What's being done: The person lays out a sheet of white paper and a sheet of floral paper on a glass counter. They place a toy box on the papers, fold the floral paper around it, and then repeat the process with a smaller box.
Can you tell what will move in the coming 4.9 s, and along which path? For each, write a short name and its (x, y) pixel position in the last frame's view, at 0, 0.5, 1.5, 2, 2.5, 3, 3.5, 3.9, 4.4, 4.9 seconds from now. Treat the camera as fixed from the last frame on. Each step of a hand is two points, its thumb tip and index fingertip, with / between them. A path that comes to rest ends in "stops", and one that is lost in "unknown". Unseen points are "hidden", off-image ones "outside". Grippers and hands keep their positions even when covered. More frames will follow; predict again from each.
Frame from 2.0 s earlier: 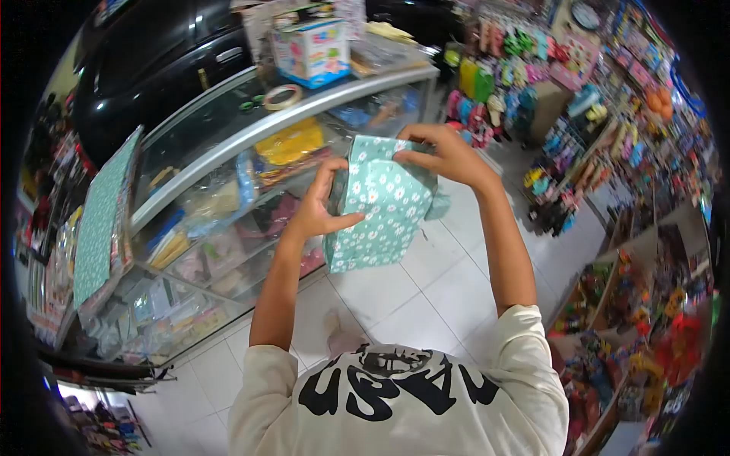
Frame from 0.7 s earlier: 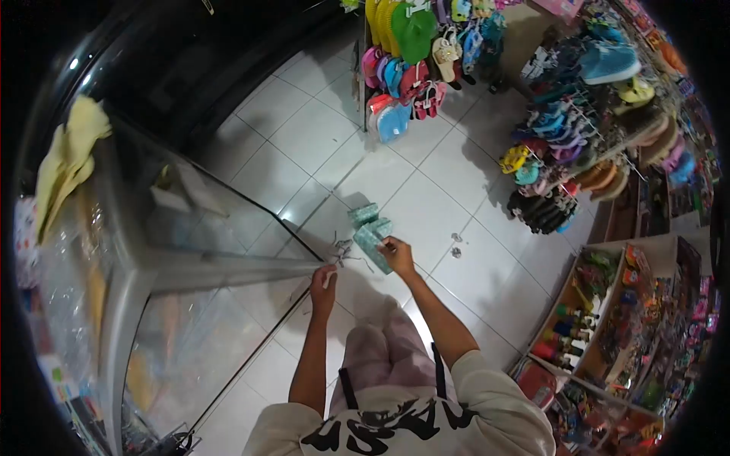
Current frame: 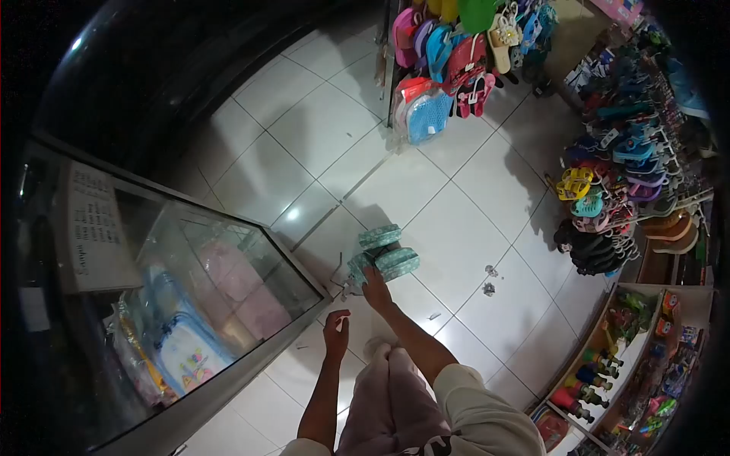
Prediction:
left hand: (345, 319)/(346, 312) (418, 417)/(421, 402) unknown
right hand: (364, 283)/(365, 270) (414, 410)/(453, 371) unknown

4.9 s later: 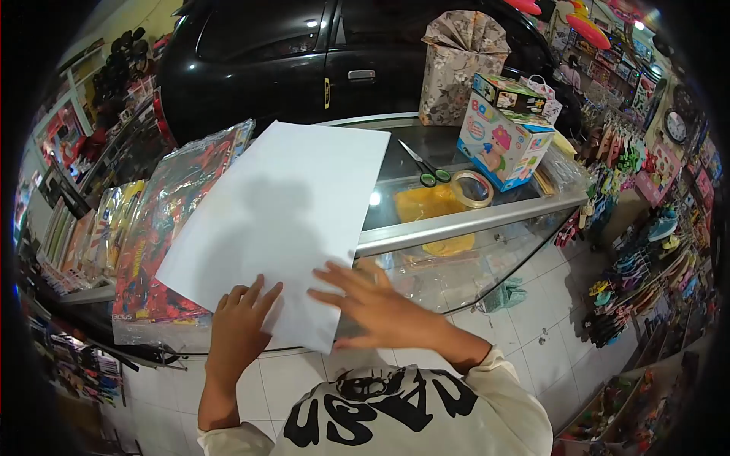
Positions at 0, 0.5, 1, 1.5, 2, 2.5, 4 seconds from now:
green floral paper sheet with white back: (287, 222) (362, 215) (385, 206) (408, 188) (319, 164) (327, 209) (326, 214)
small green and black toy box: (510, 95) (510, 95) (510, 95) (510, 95) (510, 95) (510, 95) (577, 139)
left hand: (264, 331)/(278, 285) (316, 301)/(308, 256) (348, 271)/(354, 246) (241, 180)/(265, 155) (228, 284)/(242, 252) (283, 303)/(267, 264) (524, 160)/(490, 100)
right hand: (341, 345)/(312, 289) (480, 230)/(467, 212) (448, 284)/(432, 274) (541, 222)/(535, 210) (479, 193)/(471, 181) (505, 142)/(538, 110) (614, 161)/(616, 154)

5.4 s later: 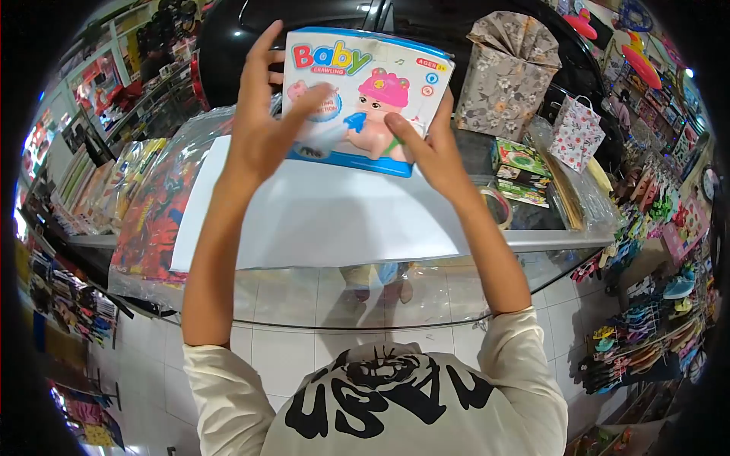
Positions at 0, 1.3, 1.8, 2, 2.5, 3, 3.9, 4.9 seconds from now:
green floral paper sheet with white back: (331, 211) (295, 235) (266, 222) (277, 231) (290, 227) (298, 219) (303, 237) (332, 230)
blue and white Baby toy box: (363, 103) (302, 149) (310, 144) (310, 145) (310, 145) stops
left hand: (334, 96)/(285, 34) (212, 184)/(191, 168) (213, 140)/(215, 134) (263, 109)/(262, 96) (232, 130)/(243, 114) (195, 121)/(244, 111) (222, 221)/(197, 190) (281, 153)/(281, 123)
right hand: (389, 118)/(430, 73) (332, 200)/(316, 142) (342, 189)/(324, 145) (341, 188)/(323, 146) (340, 187)/(329, 146) (264, 136)/(243, 107) (235, 132)/(224, 131) (317, 125)/(309, 112)

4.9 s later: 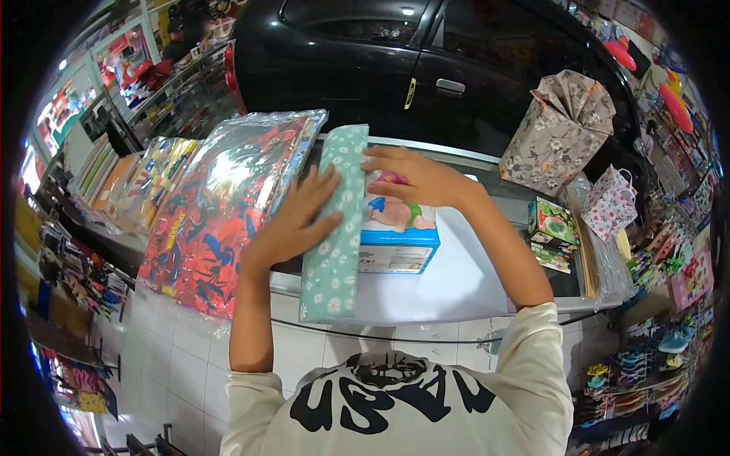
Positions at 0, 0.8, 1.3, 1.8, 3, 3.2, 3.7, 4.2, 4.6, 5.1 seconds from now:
green floral paper sheet with white back: (376, 285) (382, 275) (380, 275) (383, 276) (398, 283) (389, 281) (388, 283) (370, 280) (366, 284) (351, 280)
blue and white Baby toy box: (397, 222) (398, 209) (400, 206) (400, 211) (380, 213) stops
left hand: (340, 219)/(338, 177) (361, 215)/(347, 175) (355, 200)/(348, 176) (359, 200)/(358, 163) (360, 196)/(359, 158) unknown
right hand: (378, 191)/(368, 167) (410, 239)/(432, 175) (428, 191)/(439, 156) (396, 179)/(399, 167) (485, 203)/(490, 176) (433, 176)/(433, 153) (457, 155)/(424, 145) (518, 232)/(516, 197) (491, 292)/(494, 279) (509, 295)/(497, 291)

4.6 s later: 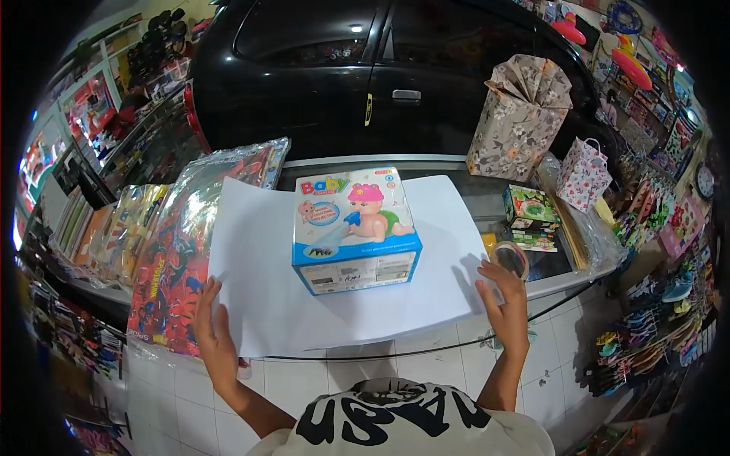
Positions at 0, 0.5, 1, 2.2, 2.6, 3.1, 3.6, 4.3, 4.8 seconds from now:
green floral paper sheet with white back: (354, 302) (338, 301) (312, 303) (297, 286) (336, 314) (324, 298) (341, 286) stops
blue and white Baby toy box: (354, 228) (354, 228) (354, 228) (353, 226) (344, 232) (358, 225) (443, 186) (414, 239) (554, 201)
left hand: (223, 306)/(215, 284) (217, 321)/(210, 306) (222, 319)/(209, 303) (208, 256)/(191, 238) (272, 206)/(279, 163) (219, 220)/(224, 195) (283, 283)/(278, 252) (385, 300)/(344, 250) (388, 318)/(366, 292)
right hand: (481, 285)/(482, 272) (500, 285)/(487, 284) (422, 211)/(422, 204) (381, 248)/(408, 179) (372, 251)/(388, 200) (389, 239)/(410, 188) (488, 197)/(505, 163) (453, 282)/(480, 214) (554, 239)/(597, 211)

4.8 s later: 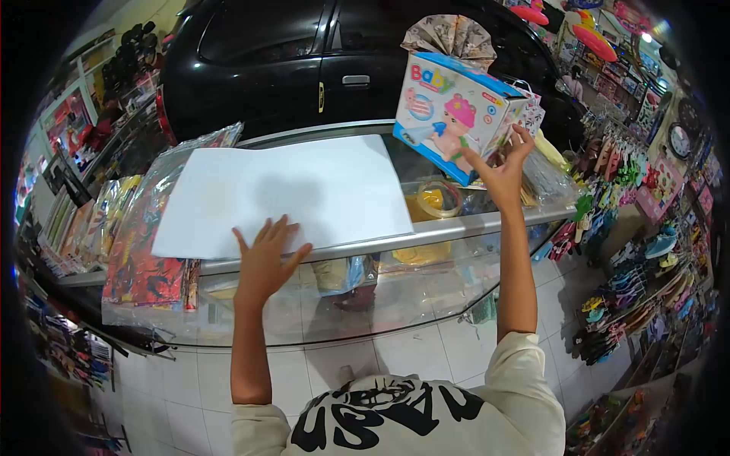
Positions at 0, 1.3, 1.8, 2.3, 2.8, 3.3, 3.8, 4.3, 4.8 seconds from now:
green floral paper sheet with white back: (285, 196) (243, 210) (242, 214) (242, 213) (246, 212) (264, 220) stops
blue and white Baby toy box: (456, 116) (360, 115) (353, 111) (364, 113) (368, 110) (368, 109) (368, 110) (403, 110) (473, 139)
small green and black toy box: (469, 159) (469, 159) (469, 159) (469, 159) (469, 159) (469, 159) (462, 159) (511, 140) (530, 104)
left hand: (311, 247)/(294, 229) (244, 274)/(232, 249) (250, 277)/(235, 250) (252, 273)/(237, 248) (255, 270)/(245, 247) (309, 204)/(303, 148) (345, 107)/(357, 85) (362, 94)/(377, 74) (441, 112)/(461, 104)
right hand: (464, 152)/(512, 124) (382, 139)/(413, 100) (370, 131)/(408, 88) (380, 127)/(404, 95) (385, 121)/(407, 104) (385, 113)/(415, 77) (447, 172)/(452, 136) (512, 149)/(514, 133) (538, 130)/(541, 94)

